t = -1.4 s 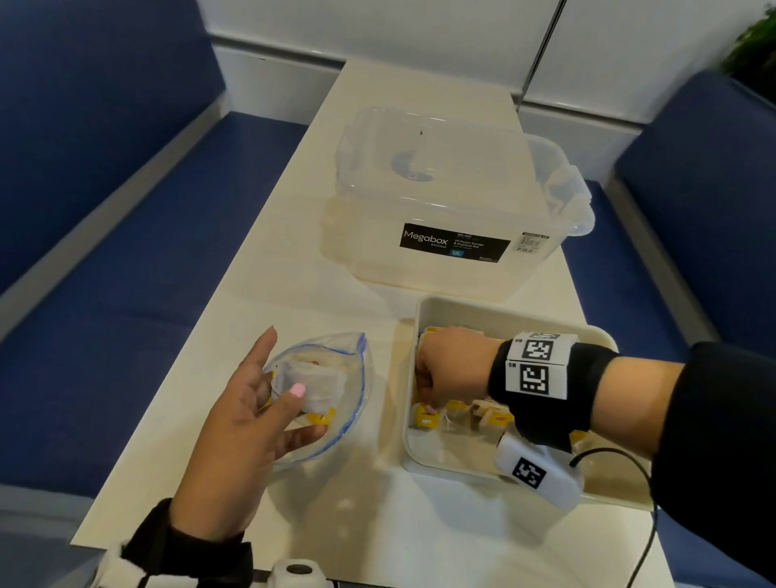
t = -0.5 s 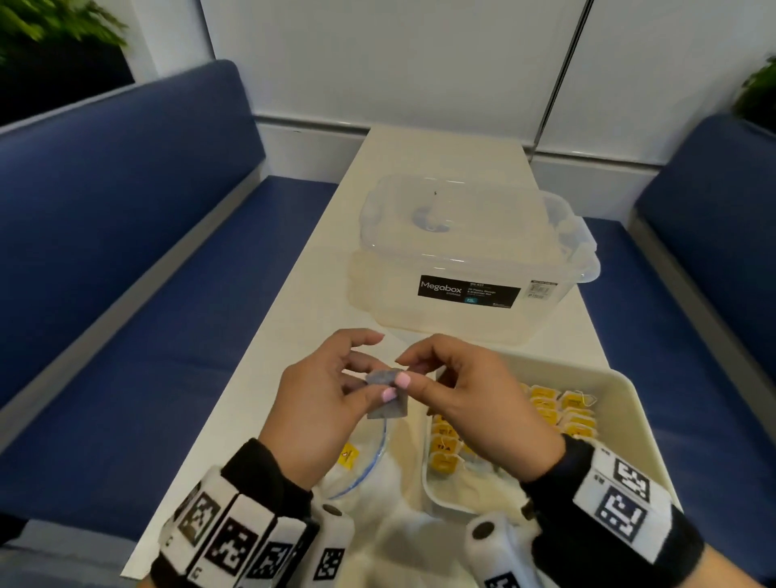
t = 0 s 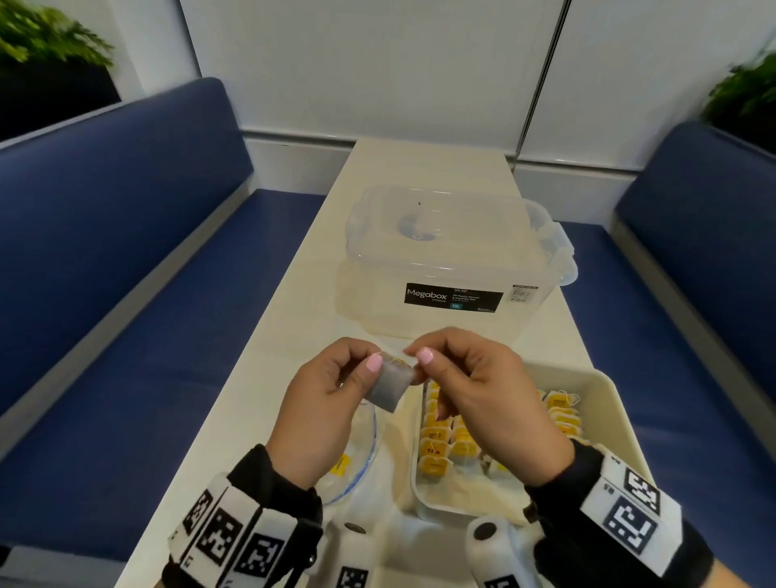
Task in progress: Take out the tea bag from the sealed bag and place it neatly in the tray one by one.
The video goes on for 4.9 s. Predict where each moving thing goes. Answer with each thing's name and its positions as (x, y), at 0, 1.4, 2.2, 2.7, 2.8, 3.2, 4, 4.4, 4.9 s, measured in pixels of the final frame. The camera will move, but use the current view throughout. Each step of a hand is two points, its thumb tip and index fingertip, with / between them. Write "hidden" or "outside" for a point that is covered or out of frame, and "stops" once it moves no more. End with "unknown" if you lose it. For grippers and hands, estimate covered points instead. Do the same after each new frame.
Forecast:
clear zip bag with blue seal: (354, 455) (354, 455) (354, 455) (293, 467) (285, 478) (286, 482) (351, 468) stops
tea bag with yellow tag: (389, 382) (470, 457) (468, 467) stops
tea bag with yellow tag: hidden hidden hidden hidden hidden (307, 471) (305, 416) (392, 418) (445, 471)
left hand: (381, 351)/(389, 365) (363, 439)/(353, 413) (322, 441)/(316, 428) (262, 471)/(253, 423) (260, 482)/(255, 429) (262, 475)/(261, 425) (304, 422)/(311, 409) (389, 445)/(373, 415) (353, 447)/(348, 419)
right hand: (415, 354)/(404, 358) (475, 442)/(472, 449) (456, 440)/(467, 432) (323, 457)/(317, 444) (329, 461)/(328, 452) (327, 463)/(323, 460) (290, 392)/(298, 377) (395, 407)/(398, 400) (450, 451)/(445, 453)

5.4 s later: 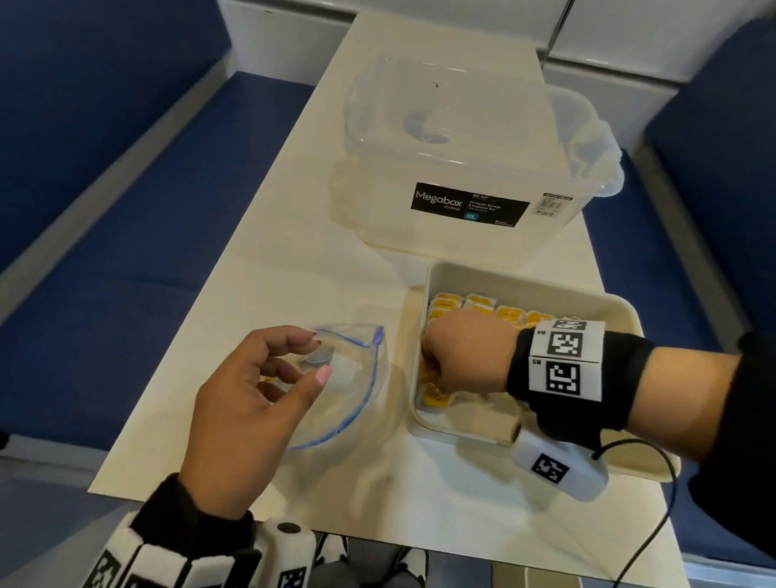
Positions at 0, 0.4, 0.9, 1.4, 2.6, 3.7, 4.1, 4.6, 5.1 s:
clear zip bag with blue seal: (339, 386) (339, 386) (300, 367) (298, 389) (351, 402) stops
tea bag with yellow tag: hidden hidden hidden (293, 372) (316, 343) (380, 323) (381, 317) (374, 320) (374, 319)
left hand: (332, 369)/(316, 340) (266, 376)/(241, 330) (250, 381)/(249, 344) (247, 376)/(263, 345) (327, 346)/(330, 329) (340, 325)/(344, 326) (335, 327)/(330, 335) (342, 335)/(338, 343) (348, 328)/(339, 318)
right hand: (434, 379)/(444, 380) (420, 349)/(438, 344) (279, 408)/(290, 404) (314, 359)/(313, 360) (340, 331)/(340, 332) (374, 337)/(369, 326) (369, 327)/(367, 316) (365, 329)/(362, 323) (357, 338)/(371, 328)

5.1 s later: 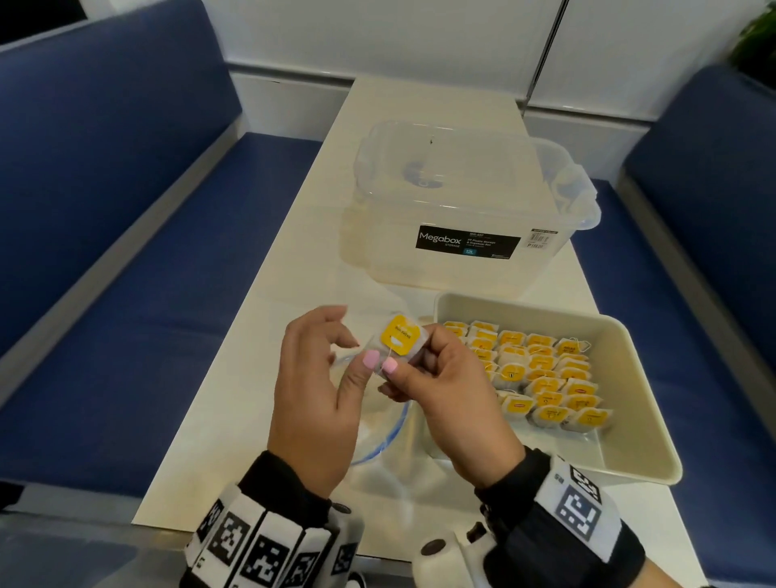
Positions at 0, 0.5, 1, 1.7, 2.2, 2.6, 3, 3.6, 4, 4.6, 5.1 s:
clear zip bag with blue seal: (378, 427) (378, 427) (378, 427) (378, 427) (341, 400) (348, 409) (350, 417) (376, 426) stops
tea bag with yellow tag: (398, 342) (412, 355) (498, 405) (481, 421) stops
tea bag with yellow tag: hidden hidden hidden hidden hidden hidden (339, 410) (345, 376) (372, 356) (401, 342) (466, 345)
left hand: (375, 351)/(366, 343) (408, 358)/(400, 350) (391, 389)/(385, 362) (365, 388)/(356, 364) (304, 410)/(296, 370) (305, 412)/(302, 374) (307, 410)/(304, 369) (321, 350)/(322, 369) (359, 322)/(349, 326) (402, 333)/(413, 335) (470, 350)/(471, 335)
right hand: (380, 361)/(392, 352) (427, 341)/(434, 344) (499, 391)/(501, 388) (485, 402)/(490, 404) (349, 415)/(343, 419) (320, 446)/(340, 418) (332, 433)/(352, 409) (330, 420)/(345, 367) (377, 372)/(396, 374) (450, 330)/(448, 322) (468, 338)/(468, 337)

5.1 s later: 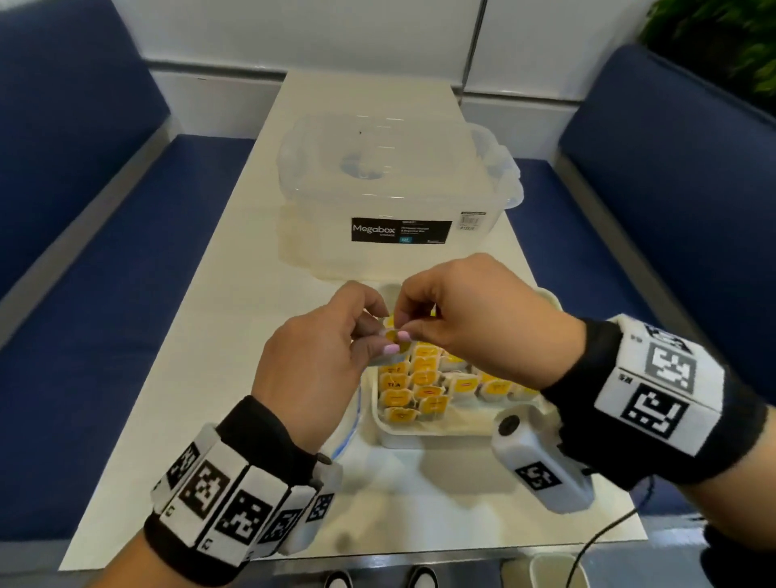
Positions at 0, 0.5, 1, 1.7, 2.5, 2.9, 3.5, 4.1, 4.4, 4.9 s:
clear zip bag with blue seal: (349, 424) (349, 424) (349, 424) (291, 429) (296, 408) stops
tea bag with yellow tag: (392, 333) (475, 399) stops
tea bag with yellow tag: hidden hidden hidden hidden (305, 383) (397, 346) (490, 352) (499, 360) (503, 364) (506, 363)
left hand: (396, 338)/(389, 324) (349, 389)/(340, 347) (333, 390)/(320, 355) (247, 426)/(253, 402) (265, 378)/(280, 366) (387, 339)/(392, 347) (482, 342)/(485, 353) (483, 344)/(488, 360) (487, 349)/(493, 363) (493, 346)/(496, 358)
right hand: (390, 327)/(391, 326) (480, 376)/(481, 385) (469, 375)/(473, 382) (290, 413)/(279, 412) (309, 375)/(306, 372) (397, 347)/(404, 338) (496, 335)/(504, 343) (524, 342)/(516, 349) (496, 370)/(511, 337) (506, 355)/(510, 348)

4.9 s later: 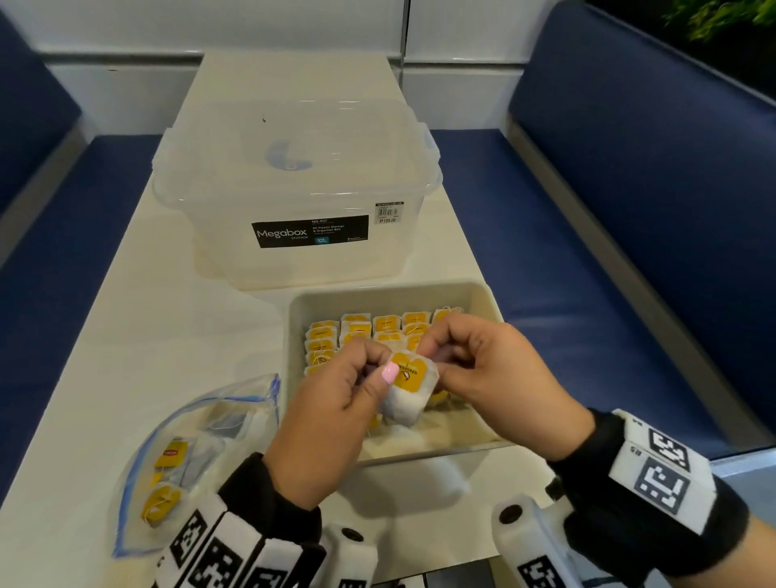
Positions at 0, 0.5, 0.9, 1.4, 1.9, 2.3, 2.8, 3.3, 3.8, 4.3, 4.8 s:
clear zip bag with blue seal: (192, 461) (192, 461) (192, 461) (192, 461) (192, 461) (192, 461) (146, 485) (129, 481) (34, 556) stops
tea bag with yellow tag: (409, 386) (399, 360) (417, 365) (438, 406) stops
tea bag with yellow tag: hidden hidden hidden hidden hidden hidden hidden (158, 446) (129, 448) (146, 433) (129, 450)
left hand: (394, 368)/(399, 381) (383, 346)/(386, 361) (403, 362)/(407, 360) (309, 403)/(308, 381) (290, 407)/(290, 390) (139, 471)/(107, 442) (115, 490)/(130, 453) (114, 474)/(120, 430) (113, 448)/(118, 450) (130, 449)/(134, 434) (137, 390)/(167, 422)
right hand: (415, 372)/(417, 365) (453, 352)/(431, 357) (418, 339)/(420, 342) (438, 384)/(439, 392) (433, 390)/(435, 393) (247, 437)/(251, 419) (215, 451)/(217, 413) (185, 442)/(170, 409) (188, 427)/(157, 428) (190, 405)/(186, 379) (186, 393)/(133, 387)

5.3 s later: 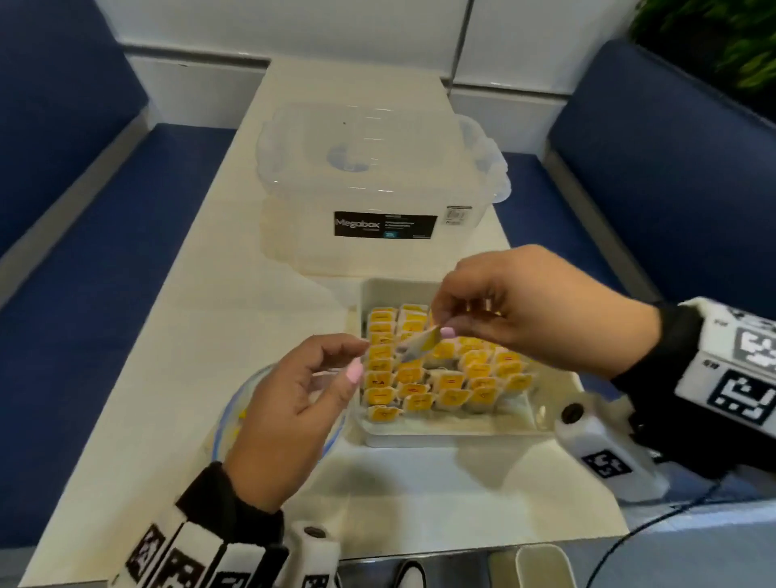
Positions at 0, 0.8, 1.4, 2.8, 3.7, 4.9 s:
clear zip bag with blue seal: (240, 418) (240, 418) (240, 418) (240, 417) (287, 431) (287, 431)
tea bag with yellow tag: (418, 344) (520, 394) (517, 394) stops
tea bag with yellow tag: hidden hidden hidden (256, 418) (258, 359) (360, 364)
left hand: (354, 371)/(371, 353) (378, 413)/(376, 378) (363, 396)/(359, 382) (206, 414)/(215, 381) (298, 383)/(293, 355) (374, 378)/(366, 352)
right hand: (432, 333)/(435, 327) (521, 374)/(523, 380) (518, 371)/(525, 375) (253, 414)/(258, 406) (225, 331)/(218, 328) (367, 341)/(367, 341)

